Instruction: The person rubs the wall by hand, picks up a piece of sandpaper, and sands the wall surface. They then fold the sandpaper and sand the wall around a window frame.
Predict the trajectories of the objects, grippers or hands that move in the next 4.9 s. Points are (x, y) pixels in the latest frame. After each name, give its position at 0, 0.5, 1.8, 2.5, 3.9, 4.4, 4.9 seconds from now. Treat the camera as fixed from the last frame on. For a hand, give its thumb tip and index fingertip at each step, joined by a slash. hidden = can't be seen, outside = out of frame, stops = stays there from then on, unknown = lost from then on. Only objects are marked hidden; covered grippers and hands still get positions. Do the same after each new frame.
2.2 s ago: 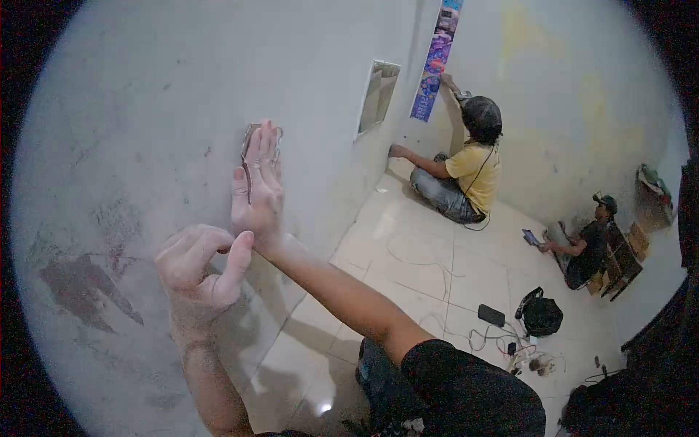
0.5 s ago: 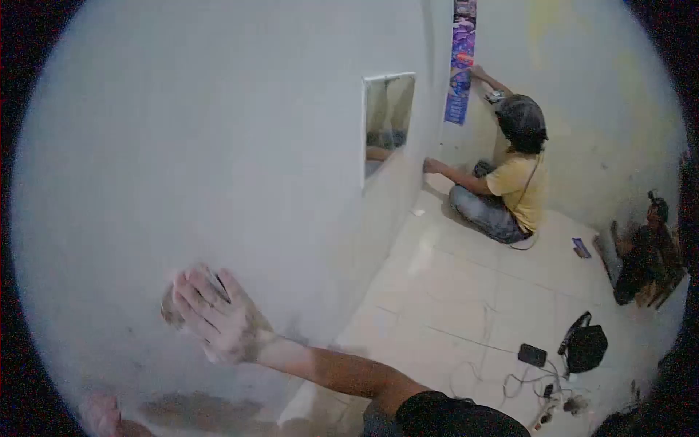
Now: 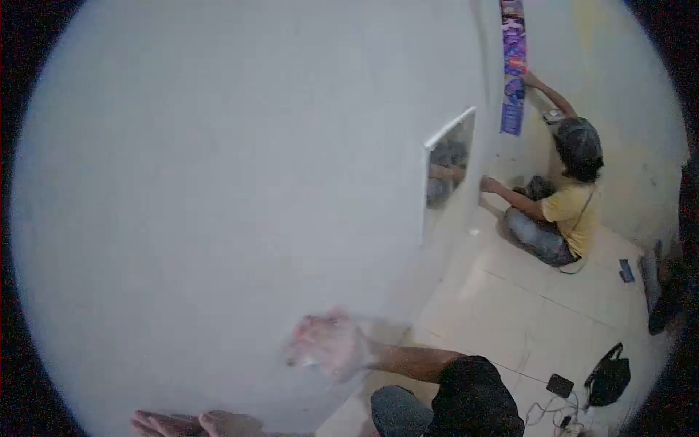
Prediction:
piece of sandpaper: (310, 340) (247, 249) (76, 188) (96, 182) (48, 220) (33, 210) (91, 328)
left hand: (204, 412)/(144, 417) (199, 413)/(156, 407) (189, 414)/(153, 407) (176, 414)/(142, 407) unknown
right hand: (319, 365)/(292, 334) (248, 286)/(222, 211) (68, 247)/(51, 121) (69, 254)/(67, 116) unknown

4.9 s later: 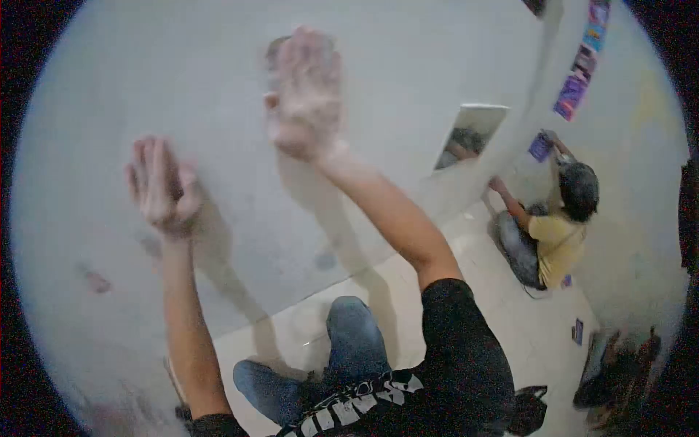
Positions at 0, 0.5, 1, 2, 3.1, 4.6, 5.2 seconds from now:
piece of sandpaper: (297, 66) (267, 114) (261, 213) (264, 171) (292, 36) outside outside
left hand: (176, 165)/(159, 140) (172, 165)/(157, 137) (177, 163)/(169, 136) (182, 175)/(172, 146) (179, 173)/(169, 146) (168, 179)/(157, 149) (177, 174)/(166, 148)
right hand: (269, 102)/(286, 43) (258, 141)/(246, 101) (275, 222)/(247, 217) (282, 187)/(250, 166) (268, 66)/(272, 8) (177, 10)/outside outside

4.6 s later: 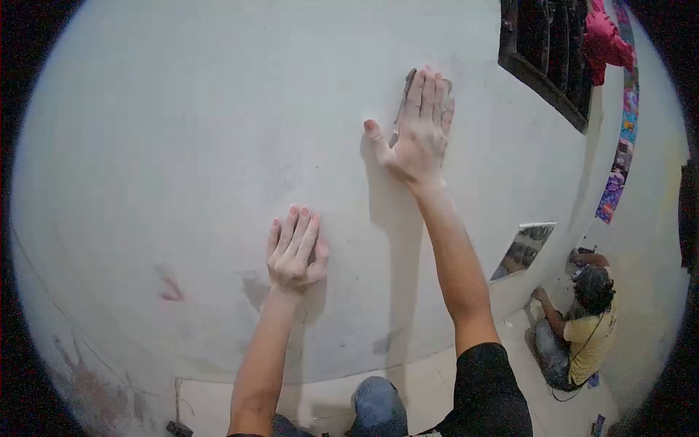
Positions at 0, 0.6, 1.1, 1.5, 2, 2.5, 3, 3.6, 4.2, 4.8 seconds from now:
piece of sandpaper: (422, 103) (437, 80) (448, 72) (446, 48) outside outside outside outside outside outside
left hand: (313, 242)/(314, 216) (321, 240)/(320, 217) (321, 240)/(318, 215) (321, 192)/(316, 165) outside outside outside outside outside outside
right hand: (370, 120)/(423, 72) (405, 87)/(443, 56) (415, 81)/(447, 45) (418, 67)/(446, 21) unknown

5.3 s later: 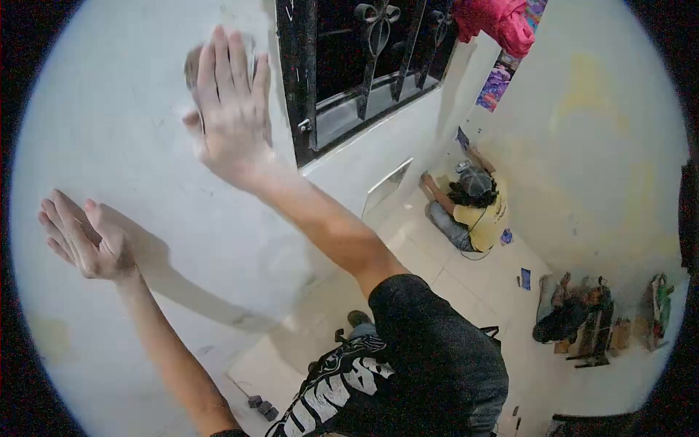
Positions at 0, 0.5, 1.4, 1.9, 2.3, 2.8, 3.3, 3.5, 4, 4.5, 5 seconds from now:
piece of sandpaper: (221, 74) (232, 89) (235, 56) (218, 28) (220, 62) outside outside outside (226, 152) (103, 70) (133, 72)
left hand: (86, 199)/(61, 187) (98, 190)/(74, 177) (116, 179)/(95, 168) (111, 194)/(91, 181) (120, 195)/(99, 183) (113, 196)/(89, 181) (114, 197)/(90, 183) (117, 201)/(92, 180) (117, 217)/(98, 193) (118, 223)/(99, 198) (108, 257)/(89, 239)
right hand: (191, 122)/(212, 46) (206, 130)/(225, 65) (201, 94)/(227, 33) (187, 72)/(212, 2) (210, 144)/(215, 86) (144, 40)/outside (146, 58)/outside (149, 61)/outside (206, 176)/(216, 128) (86, 107)/(91, 47) (110, 92)/(125, 36)

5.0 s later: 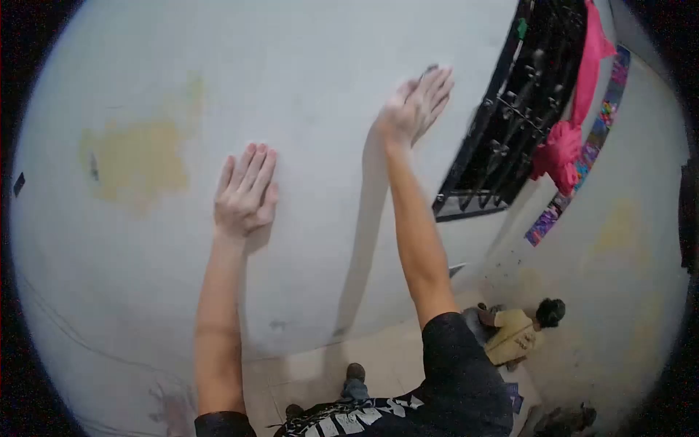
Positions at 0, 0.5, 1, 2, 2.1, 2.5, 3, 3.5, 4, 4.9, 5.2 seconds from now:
piece of sandpaper: (426, 90) (381, 151) (320, 174) (433, 120) (380, 123) (422, 195) (407, 227) (453, 136) (469, 121) (452, 105) (460, 148)
left hand: (268, 183)/(271, 151) (244, 178)/(227, 145) (243, 180)/(226, 149) (238, 176)/(226, 146) (237, 175)/(227, 146) (240, 174)/(228, 146) (305, 205)/(291, 177) (340, 193)/(328, 167) (335, 194)/(326, 168) (336, 198)/(327, 171) (340, 198)/(329, 171)
right hand: (400, 83)/(434, 65) (368, 156)/(378, 124) (318, 193)/(306, 164) (410, 121)/(442, 99) (354, 142)/(372, 104) (409, 197)/(430, 178) (393, 234)/(407, 212) (434, 146)/(457, 118) (451, 123)/(479, 104) (428, 115)/(452, 89) (444, 151)/(466, 129)

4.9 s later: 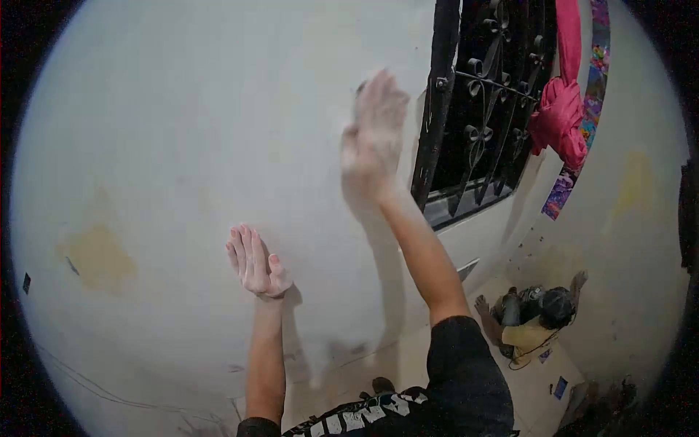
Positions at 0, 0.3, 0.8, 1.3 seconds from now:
piece of sandpaper: (376, 105) (411, 153) (417, 147) (372, 170)
left hand: (267, 254)/(250, 229) (271, 254)/(253, 228) (271, 260)/(254, 232) (214, 289)/(187, 263)
right hand: (348, 128)/(369, 84) (392, 162)/(413, 126) (395, 153)/(422, 123) (357, 181)/(367, 142)

